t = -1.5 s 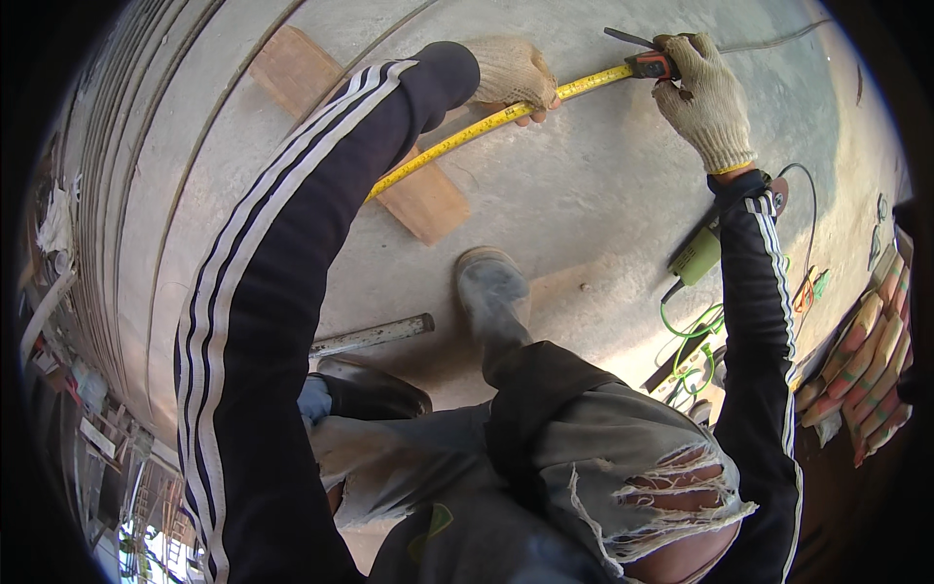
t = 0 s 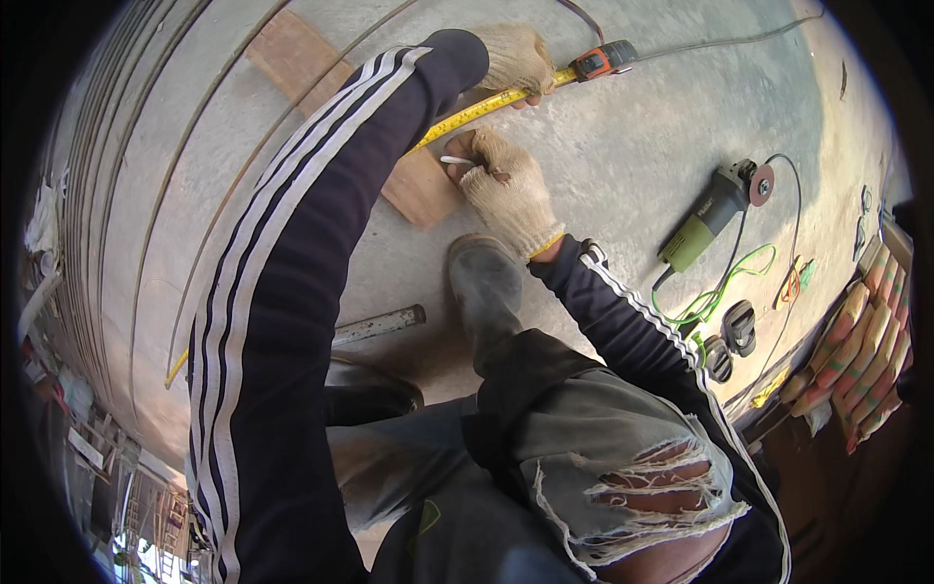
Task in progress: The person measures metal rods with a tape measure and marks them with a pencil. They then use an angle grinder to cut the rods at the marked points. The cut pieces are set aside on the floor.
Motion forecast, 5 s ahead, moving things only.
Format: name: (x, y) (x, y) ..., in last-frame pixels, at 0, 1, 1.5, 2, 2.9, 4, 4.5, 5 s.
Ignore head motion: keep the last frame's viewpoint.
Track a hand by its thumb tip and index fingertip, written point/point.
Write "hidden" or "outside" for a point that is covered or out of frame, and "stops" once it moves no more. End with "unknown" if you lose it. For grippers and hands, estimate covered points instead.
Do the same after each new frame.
yellow tape measure with orange and black case: (603, 61) (602, 60) (604, 59) (606, 60) (599, 62) (703, 49) (696, 47) (693, 37)
small white chalk marker: (455, 161) (438, 148) (437, 143) (455, 157) hidden hidden hidden hidden
right hand: (460, 166)/(455, 154) (445, 158)/(451, 164) (440, 155)/(449, 163) (457, 163)/(466, 171) (673, 131)/(672, 80) (718, 59)/(702, 32) (710, 53)/(694, 30) (705, 42)/(689, 19)

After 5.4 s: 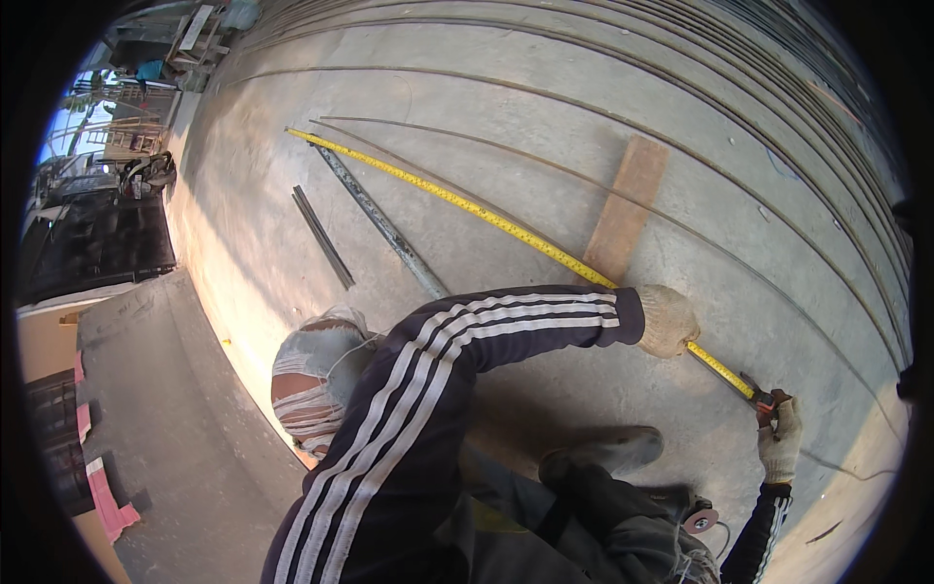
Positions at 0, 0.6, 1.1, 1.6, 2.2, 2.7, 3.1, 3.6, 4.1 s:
yellow tape measure with orange and black case: (763, 401) (761, 410) (765, 417) (762, 423) (769, 421) (787, 435) stops
left hand: (673, 351)/(675, 340) (676, 350)/(678, 342) (677, 355)/(680, 346) (677, 359)/(680, 350) (677, 347)/(666, 338) (723, 366)/(712, 351) (744, 405)/(737, 386) (756, 421)/(745, 404) (768, 433)/(759, 421)

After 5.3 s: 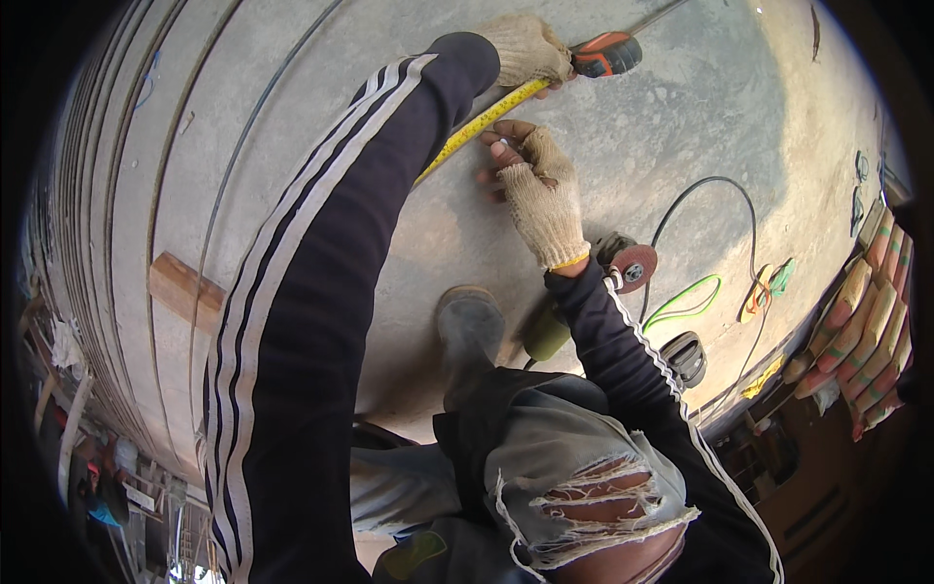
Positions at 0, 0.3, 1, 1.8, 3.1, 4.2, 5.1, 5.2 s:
yellow tape measure with orange and black case: (606, 55) (607, 54) (606, 54) (606, 55) (619, 40) (141, 474) (129, 382) (130, 380)
small white chalk marker: (502, 143) (501, 146) (487, 138) (483, 135) hidden hidden hidden hidden
left hand: (572, 77)/(550, 85) (570, 76)/(557, 83) (568, 73)/(560, 80) (566, 76)/(552, 83) (560, 96)/(546, 80) (173, 405)/(172, 401) (183, 400)/(185, 399) (184, 400)/(186, 398)
right hand: (498, 146)/(494, 136) (500, 149)/(500, 138) (489, 141)/(493, 138) (483, 140)/(494, 139) (655, 52)/(628, 21) outside (188, 100)/(170, 91) (184, 113)/(165, 103)

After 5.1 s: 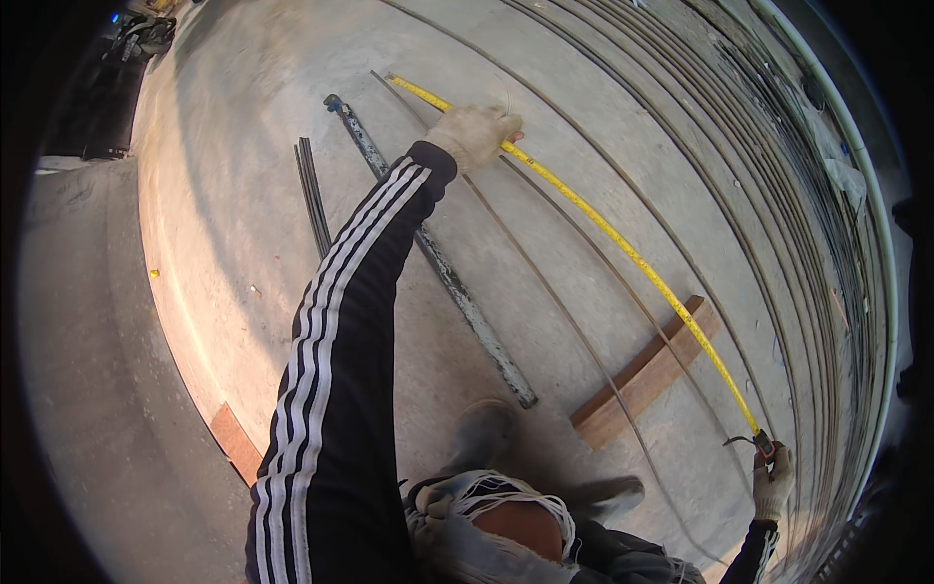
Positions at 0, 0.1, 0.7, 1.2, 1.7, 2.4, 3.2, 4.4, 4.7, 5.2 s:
yellow tape measure with orange and black case: (765, 444) (764, 443) (754, 441) (758, 457) (760, 453) (754, 451) (748, 443) (709, 376) stops
left hand: (513, 136)/(502, 132) (512, 138)/(502, 133) (479, 167)/(494, 141) (541, 214)/(536, 205) (531, 201)/(530, 195) (570, 232)/(557, 219) (547, 212)/(541, 201) (559, 207)/(547, 197) (562, 213)/(548, 201) (563, 214)/(551, 204)
right hand: (764, 456)/(771, 448) (762, 453)/(771, 445) (736, 454)/(749, 442) (740, 468)/(750, 458) (744, 470)/(752, 458) (744, 469)/(751, 460) (741, 462)/(748, 450) (712, 391)/(721, 370) (726, 374)/(722, 356) (583, 280)/(584, 264)

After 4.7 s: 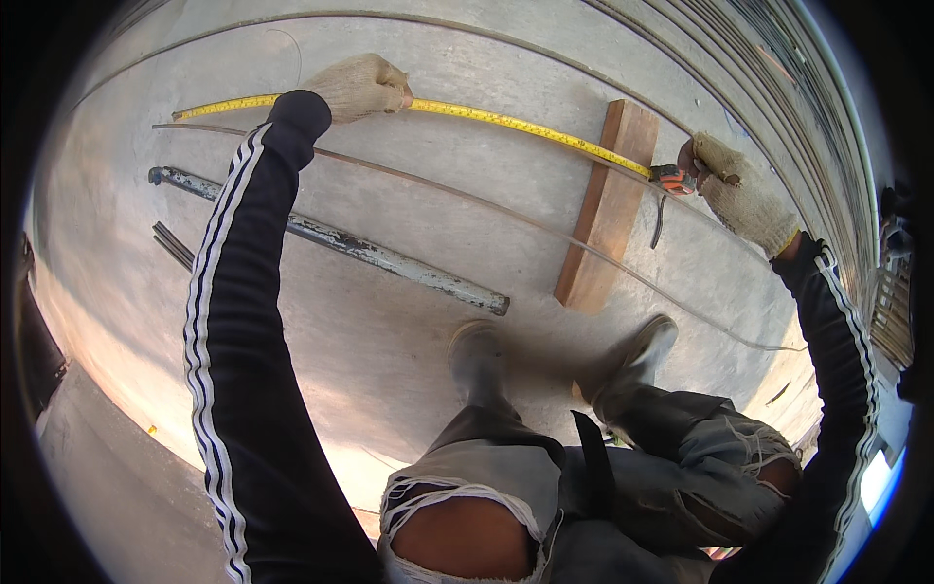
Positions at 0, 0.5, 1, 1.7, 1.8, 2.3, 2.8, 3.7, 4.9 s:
yellow tape measure with orange and black case: (673, 178) (671, 176) (670, 176) (671, 177) (671, 177) (668, 160) stops
small white chalk marker: hidden hidden hidden hidden hidden hidden (459, 134) (432, 113) (429, 113)
right hand: (693, 169)/(678, 153) (470, 154)/(463, 138) (453, 109)/(459, 107) (456, 102)/(461, 102) (457, 99)/(460, 99) (457, 100)/(461, 97) (459, 151)/(449, 134) (431, 130)/(426, 122) (421, 123)/(420, 128)

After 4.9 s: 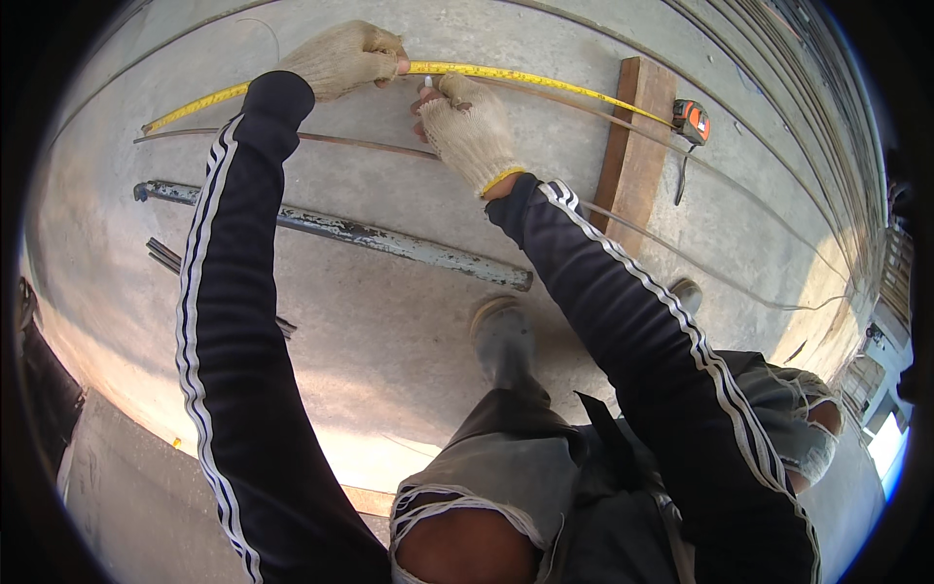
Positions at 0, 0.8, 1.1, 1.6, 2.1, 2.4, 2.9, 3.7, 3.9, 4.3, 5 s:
yellow tape measure with orange and black case: (690, 121) (691, 121) (692, 121) (695, 118) (692, 118) (695, 123) (709, 130) (792, 205) (792, 204) (764, 198) (769, 199)
small white chalk marker: (428, 82) (427, 82) (432, 100) hidden hidden hidden hidden hidden hidden hidden hidden
left hand: (412, 67)/(387, 74) (411, 67)/(388, 75) (407, 71)/(382, 80) (408, 74)/(393, 82) (411, 76)/(398, 86) (413, 72)/(402, 84) (409, 79)/(392, 89) (365, 83)/(353, 85) (358, 85)/(350, 84) (550, 26)/(533, 20) (708, 177)/(684, 154)
right hand: (420, 94)/(419, 99) (424, 87)/(414, 96) (435, 113)/(445, 102) (721, 114)/(700, 75) (682, 120)/(666, 70) (695, 135)/(684, 97) (706, 147)/(708, 119) (773, 210)/(779, 195) stops

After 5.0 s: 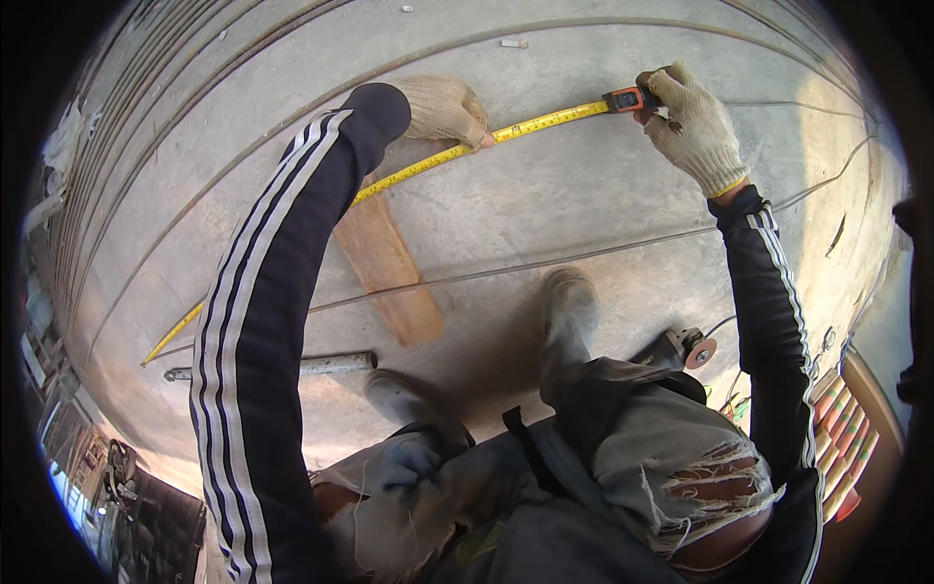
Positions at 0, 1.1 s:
yellow tape measure with orange and black case: (628, 99) (540, 105)
right hand: (644, 108)/(643, 84) (559, 184)/(534, 154)

